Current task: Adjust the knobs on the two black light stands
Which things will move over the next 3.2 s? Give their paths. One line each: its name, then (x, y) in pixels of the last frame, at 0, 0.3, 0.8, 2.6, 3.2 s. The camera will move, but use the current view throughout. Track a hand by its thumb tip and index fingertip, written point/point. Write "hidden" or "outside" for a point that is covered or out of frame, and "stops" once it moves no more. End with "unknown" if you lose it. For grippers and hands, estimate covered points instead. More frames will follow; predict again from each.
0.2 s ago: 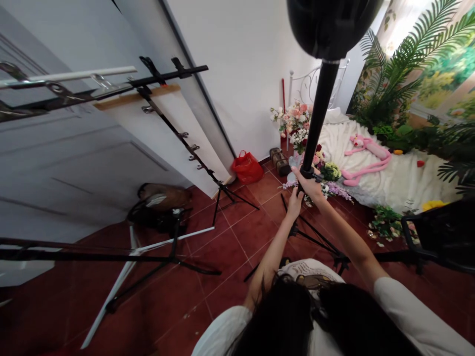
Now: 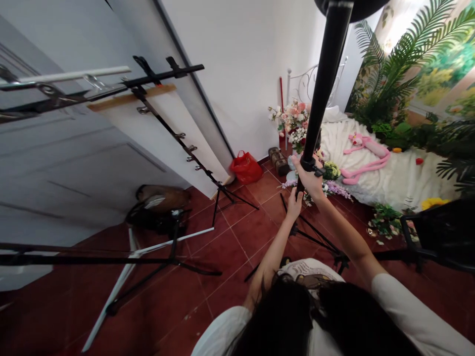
black light stand with round lamp head: (309, 153) (307, 158) (306, 159) (305, 164) (306, 164)
right hand: (292, 154)/(295, 160) (297, 176)/(300, 170) (306, 194)/(305, 193) unknown

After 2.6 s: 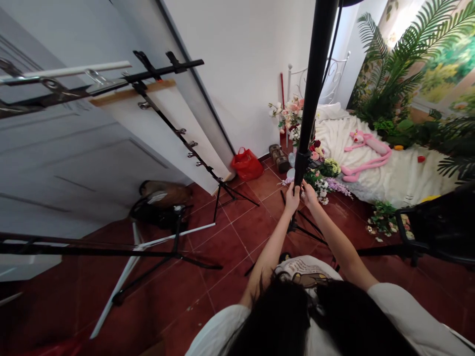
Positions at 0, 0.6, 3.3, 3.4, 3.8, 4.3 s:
black light stand with red-striped LED light: (412, 251) (412, 251) (445, 251) (445, 250) (450, 241) (464, 236)
left hand: (298, 184)/(301, 187) (301, 199)/(295, 195) unknown

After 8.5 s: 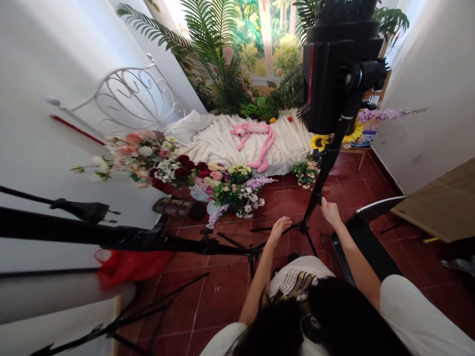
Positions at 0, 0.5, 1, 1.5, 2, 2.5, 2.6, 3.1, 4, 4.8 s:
black light stand with round lamp head: (148, 240) (148, 240) (156, 226) (163, 214) (163, 215) (164, 214) (165, 213) (164, 214) (155, 222) (124, 221)
black light stand with red-striped LED light: (329, 160) (314, 190) stops
left hand: (285, 213)/(289, 220) (191, 255)/(195, 252) (189, 246)/(206, 235) (189, 243)/(207, 236) (189, 246)/(207, 235) (188, 246)/(206, 237) (188, 246)/(206, 237) (188, 246)/(206, 236) (187, 247)/(206, 236) (191, 242)/(203, 235)
right hand: (322, 198)/(324, 213) (290, 211)/(295, 217) (245, 224)/(249, 228) (215, 230)/(203, 233) (213, 227)/(209, 230) (210, 228)/(211, 231) (210, 228)/(212, 232) (216, 227)/(210, 231) (226, 228)/(218, 228) (94, 247)/(80, 203)

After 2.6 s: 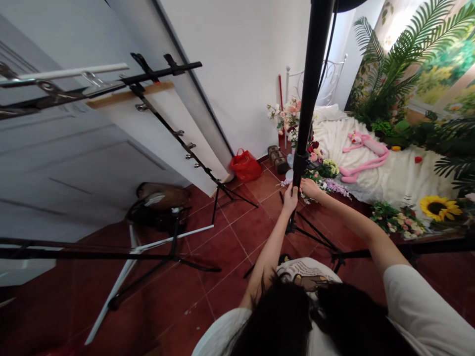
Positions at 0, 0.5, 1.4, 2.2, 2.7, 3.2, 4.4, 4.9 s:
black light stand with round lamp head: (301, 158) (300, 159) (300, 159) (301, 148) (301, 160) (299, 162) stops
right hand: (300, 187)/(298, 190) (304, 190)/(298, 188) (309, 196)/(304, 191) (295, 151)/(303, 127) (291, 176)/(299, 161) (300, 176)/(297, 167) (299, 183)/(299, 178) (296, 179)/(297, 178)

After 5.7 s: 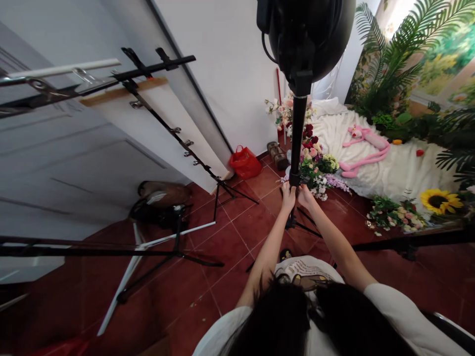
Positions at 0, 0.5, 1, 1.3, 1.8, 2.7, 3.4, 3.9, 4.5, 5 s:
black light stand with red-striped LED light: (442, 239) (442, 239) (442, 239) (442, 239) (473, 228) outside outside outside (438, 231) (430, 234)
left hand: (293, 183)/(295, 182) (295, 188)/(293, 182) (329, 212)/(326, 211) (383, 219)/(387, 213) (428, 237)/(423, 244) (427, 237)/(416, 243) (428, 239)/(418, 244) (426, 242)/(418, 239) (415, 248)/(418, 234) (413, 245)/(414, 235)
right hand: (299, 176)/(291, 183) (301, 182)/(301, 186) (342, 216)/(341, 215) (372, 234)/(370, 232) (396, 258)/(393, 256) (413, 251)/(398, 263) (439, 225)/outside (434, 217)/(452, 218) (407, 226)/(422, 228) (404, 226)/(419, 229)

